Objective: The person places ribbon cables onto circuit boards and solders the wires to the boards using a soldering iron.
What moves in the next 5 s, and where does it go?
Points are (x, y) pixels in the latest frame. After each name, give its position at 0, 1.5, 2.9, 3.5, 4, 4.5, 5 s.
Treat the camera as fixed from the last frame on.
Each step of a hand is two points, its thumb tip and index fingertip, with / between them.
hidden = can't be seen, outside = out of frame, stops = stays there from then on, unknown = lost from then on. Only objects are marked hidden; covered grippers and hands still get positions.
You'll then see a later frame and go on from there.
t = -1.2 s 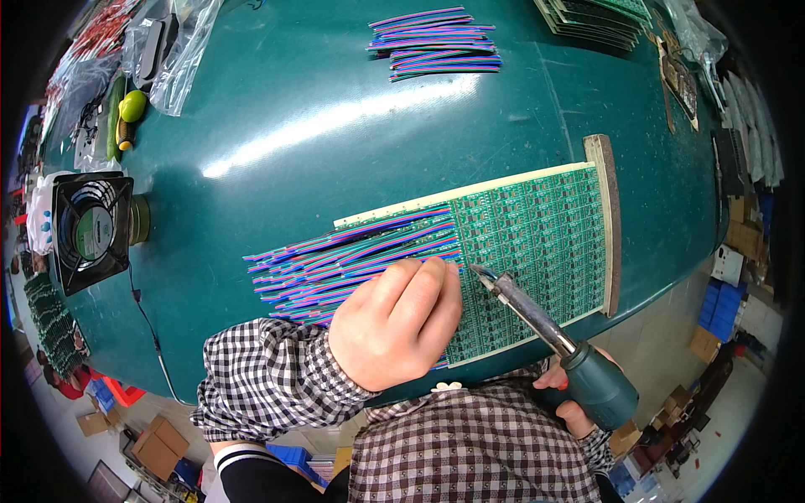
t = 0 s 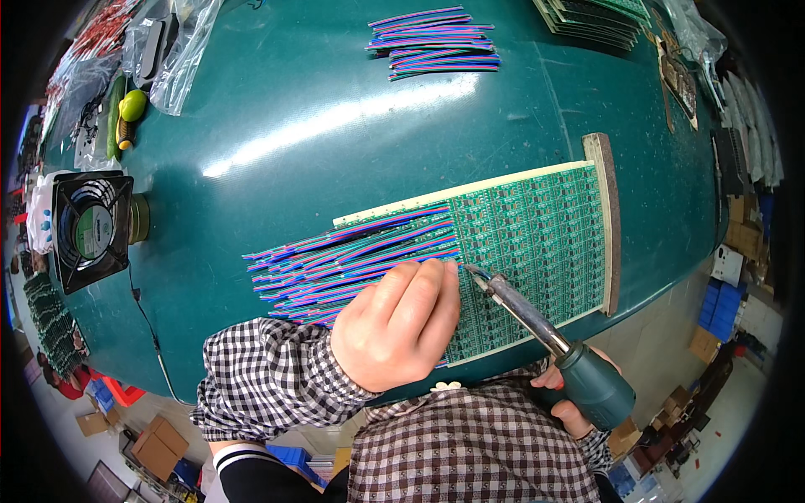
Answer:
green-handled soldering gun: (574, 360) (667, 243) (668, 242) (688, 291) (636, 335) (588, 361) (579, 359)
short blue, pink and green ribbon cable: hidden hidden (457, 69) (459, 258) (451, 268) stops
left hand: (431, 298)/(445, 268) (421, 51)/(422, 43) (444, 75)/(454, 63) (440, 275)/(460, 244) (433, 315)/(450, 276) stops
right hand: (545, 412)/(544, 375) (676, 264)/(646, 243) (675, 257)/(648, 239) (697, 315)/(666, 279) (633, 381)/(604, 326) (556, 415)/(566, 367) (542, 412)/(550, 378)

